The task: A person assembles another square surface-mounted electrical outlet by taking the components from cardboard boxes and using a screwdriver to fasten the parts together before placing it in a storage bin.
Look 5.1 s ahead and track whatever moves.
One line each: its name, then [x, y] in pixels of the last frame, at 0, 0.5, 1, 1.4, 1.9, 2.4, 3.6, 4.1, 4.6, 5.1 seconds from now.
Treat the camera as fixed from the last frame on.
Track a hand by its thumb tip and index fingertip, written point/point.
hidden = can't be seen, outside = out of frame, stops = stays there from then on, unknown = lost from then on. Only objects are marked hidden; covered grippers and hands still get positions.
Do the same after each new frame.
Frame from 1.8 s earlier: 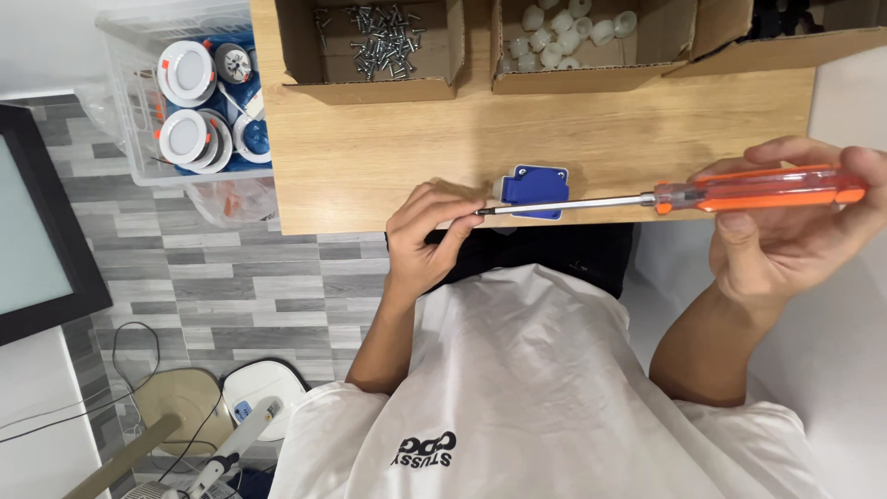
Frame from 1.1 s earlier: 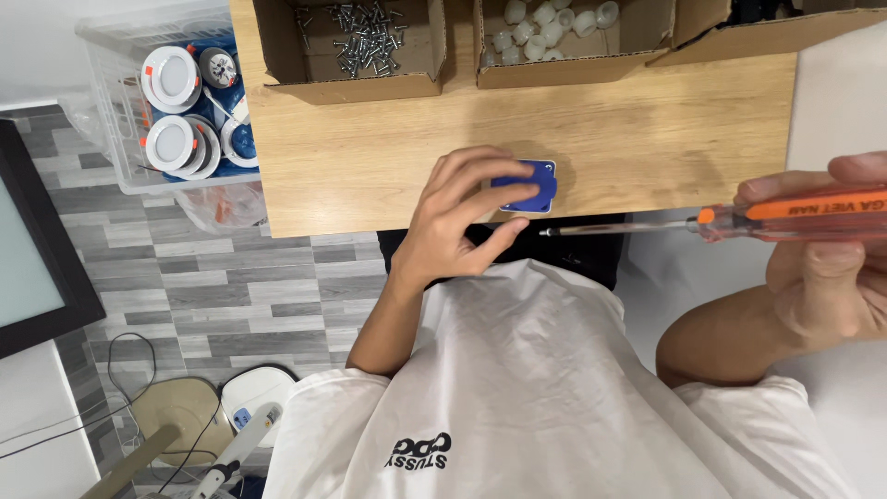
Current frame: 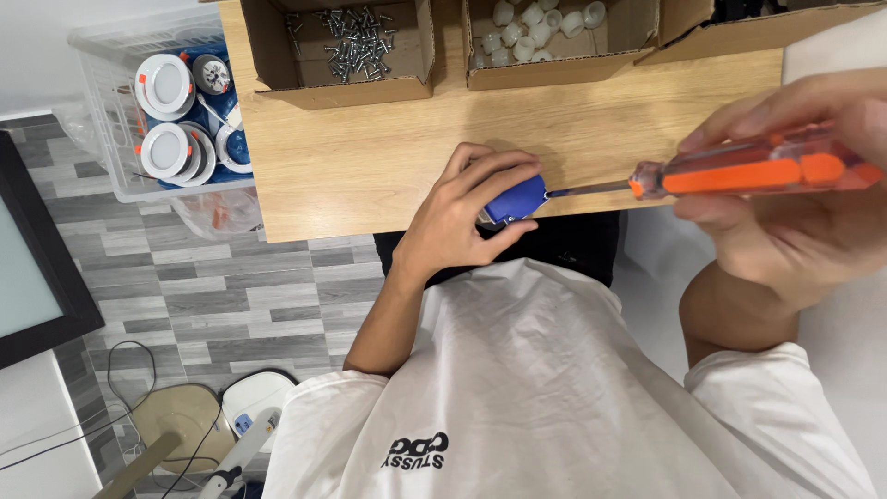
orange-handled screwdriver: [672, 179] [669, 181] [662, 190] [660, 198] [654, 198] [652, 208] [653, 202] [648, 193] [637, 190] [633, 200]
right hand: [675, 177]/[771, 145] [687, 197]/[684, 142] [624, 189]/[807, 100] [770, 140]/[658, 182] [608, 202]/[753, 197] [753, 224]/[743, 187] [640, 238]/[682, 183] [693, 224]/[735, 146] [600, 207]/[689, 148] [626, 228]/[666, 154]

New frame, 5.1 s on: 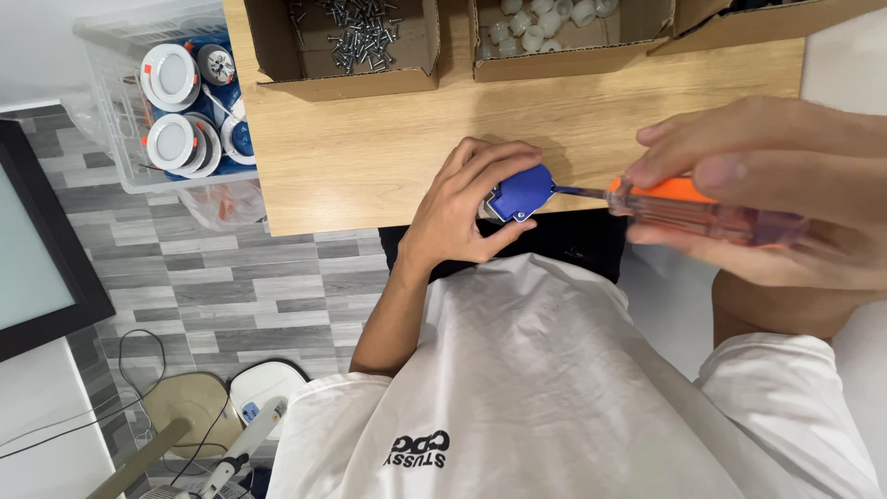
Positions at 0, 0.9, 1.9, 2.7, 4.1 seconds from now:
orange-handled screwdriver: [643, 198] [630, 225] [630, 215] [631, 213] [627, 79]
assembled white outlet with blue lid: [518, 194] [517, 194] [518, 195] [521, 195] [521, 220]
small metal screw: [553, 189] [551, 188] [555, 187] [559, 188] [557, 214]
left hand: [540, 222]/[537, 160] [541, 222]/[535, 160] [542, 224]/[535, 160] [543, 223]/[538, 160] [538, 241]/[542, 186]
right hand: [636, 227]/[680, 151] [669, 235]/[618, 219] [613, 246]/[656, 206] [641, 228]/[657, 191] [616, 142]/[643, 116]

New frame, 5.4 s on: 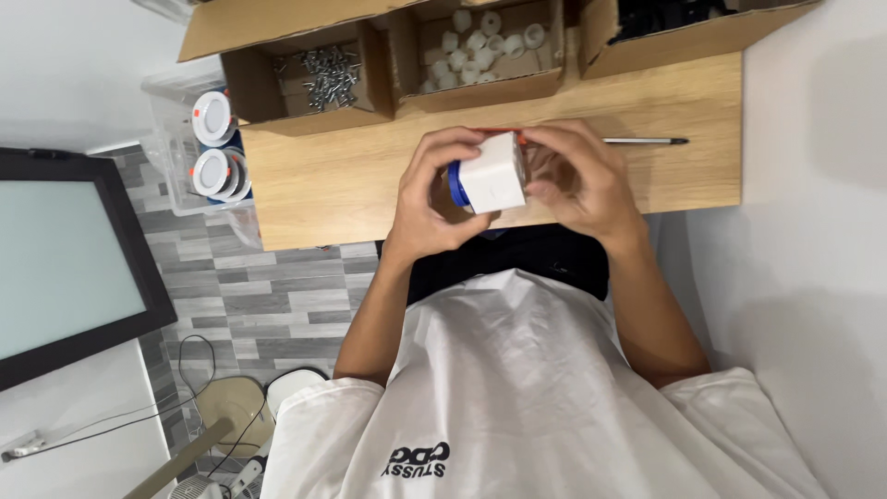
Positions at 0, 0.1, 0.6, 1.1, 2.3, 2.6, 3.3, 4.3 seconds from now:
assembled white outlet with blue lid: [488, 175] [507, 172] [503, 178] [452, 183] [434, 183] [414, 170] [432, 172] [146, 207]
left hand: [504, 207]/[476, 151] [517, 204]/[502, 153] [511, 209]/[489, 124] [468, 212]/[445, 146] [427, 206]/[413, 138] [425, 206]/[402, 153] [429, 199]/[418, 137] [176, 254]/[107, 184]
right hand: [520, 183]/[525, 132] [536, 185]/[529, 123] [519, 221]/[518, 154] [468, 197]/[461, 139] [453, 211]/[462, 150] [456, 221]/[461, 118] [450, 193]/[443, 174] [433, 219]/[416, 190]

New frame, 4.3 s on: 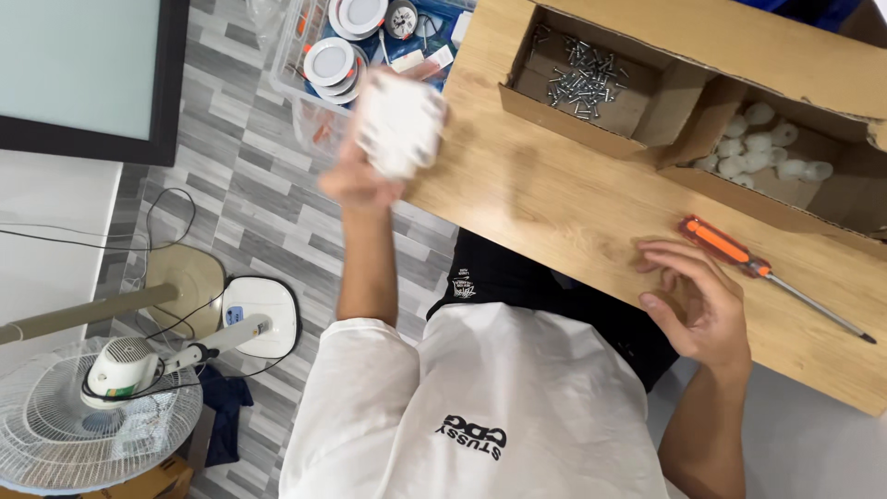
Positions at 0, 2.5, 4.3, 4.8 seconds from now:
left hand: [388, 184]/[385, 82] outside [666, 314]/[688, 299] [675, 327]/[696, 265]
right hand: [642, 290]/[647, 257] [666, 283]/[668, 261] outside outside

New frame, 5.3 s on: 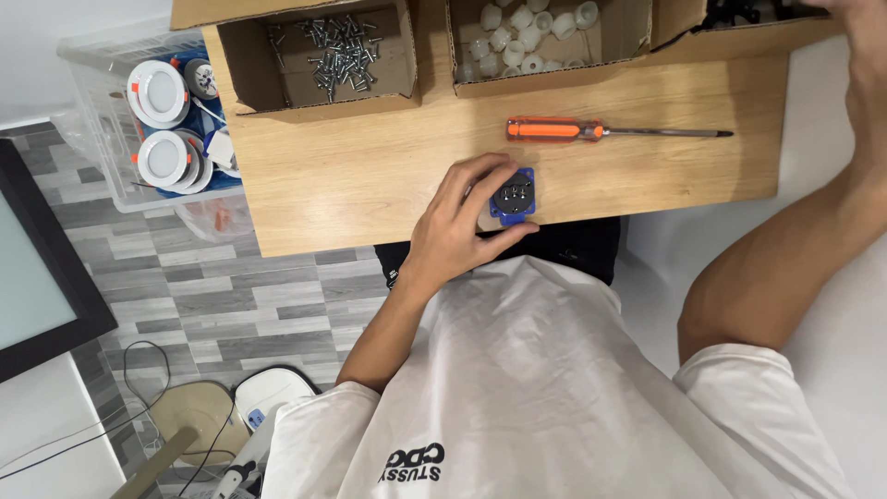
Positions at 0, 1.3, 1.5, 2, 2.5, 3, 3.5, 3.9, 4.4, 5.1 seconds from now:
blue socket cover with black terminal block: [513, 195] [529, 188] stops
left hand: [539, 225]/[513, 167] [518, 201]/[519, 204] [520, 202]/[523, 201] [514, 195]/[521, 194] [509, 196]/[520, 197] [511, 196]/[518, 195] [514, 197]/[519, 194] [509, 200]/[515, 201] [513, 203]/[516, 206] [528, 222]/[516, 172]

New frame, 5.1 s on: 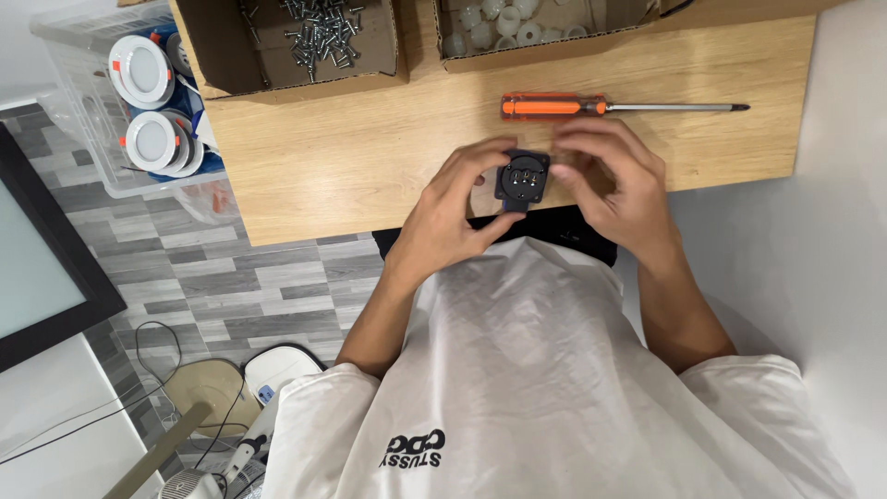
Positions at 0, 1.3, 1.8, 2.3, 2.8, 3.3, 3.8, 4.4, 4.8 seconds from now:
blue socket cover with black terminal block: [521, 180] [509, 188] [497, 187] [494, 184] [479, 200] [481, 218] [472, 227] [512, 241] [519, 200]
black square gasket: [521, 182] [510, 186] [499, 183] [495, 180] [481, 199] [483, 216] [475, 217] hidden hidden
white square outlet base: hidden hidden hidden outside [562, 191] [534, 189] [505, 191] stops
left hand: [524, 213]/[510, 161] [523, 220]/[480, 176] [515, 212]/[472, 172] [512, 216]/[469, 157] [491, 242]/[445, 182] [461, 250]/[455, 186] [467, 246]/[453, 191] [526, 265]/[502, 197] [516, 236]/[499, 176]
right hand: [549, 163]/[550, 144] outside unknown

